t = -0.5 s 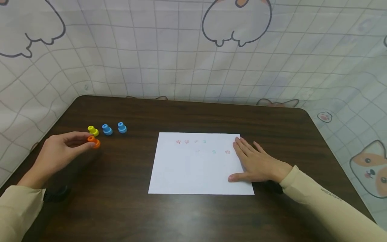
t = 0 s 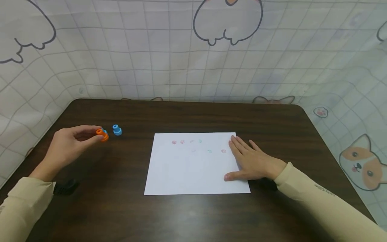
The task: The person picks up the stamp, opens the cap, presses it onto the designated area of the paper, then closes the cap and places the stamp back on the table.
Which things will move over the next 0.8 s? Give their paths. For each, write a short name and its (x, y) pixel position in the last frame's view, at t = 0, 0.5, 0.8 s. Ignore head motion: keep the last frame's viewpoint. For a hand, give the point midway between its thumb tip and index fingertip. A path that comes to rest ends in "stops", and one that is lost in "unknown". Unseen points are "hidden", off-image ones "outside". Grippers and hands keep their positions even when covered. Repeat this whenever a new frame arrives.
orange stamp: (102, 134) (119, 127) hidden
orange stamp cap: (105, 138) (122, 131) hidden
left hand: (105, 134) (122, 127) unknown

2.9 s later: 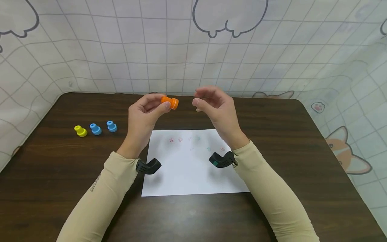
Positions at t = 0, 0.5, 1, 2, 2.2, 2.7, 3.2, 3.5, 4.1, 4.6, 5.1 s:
orange stamp: (169, 102) (174, 108) (176, 112) (177, 112) (177, 112) (178, 113) (178, 113) (178, 113) (177, 113) stops
orange stamp cap: (176, 104) (180, 110) (182, 114) (183, 113) (184, 113) (184, 114) (184, 114) (184, 114) (185, 113) (186, 113) (193, 106)
left hand: (169, 102) (173, 107) (177, 111) (176, 112) (177, 112) (177, 113) (177, 113) (177, 113) (176, 113) stops
right hand: (195, 99) (190, 107) (184, 113) (183, 115) (183, 115) (183, 115) (184, 116) (184, 116) (184, 116) (186, 114) (193, 108)

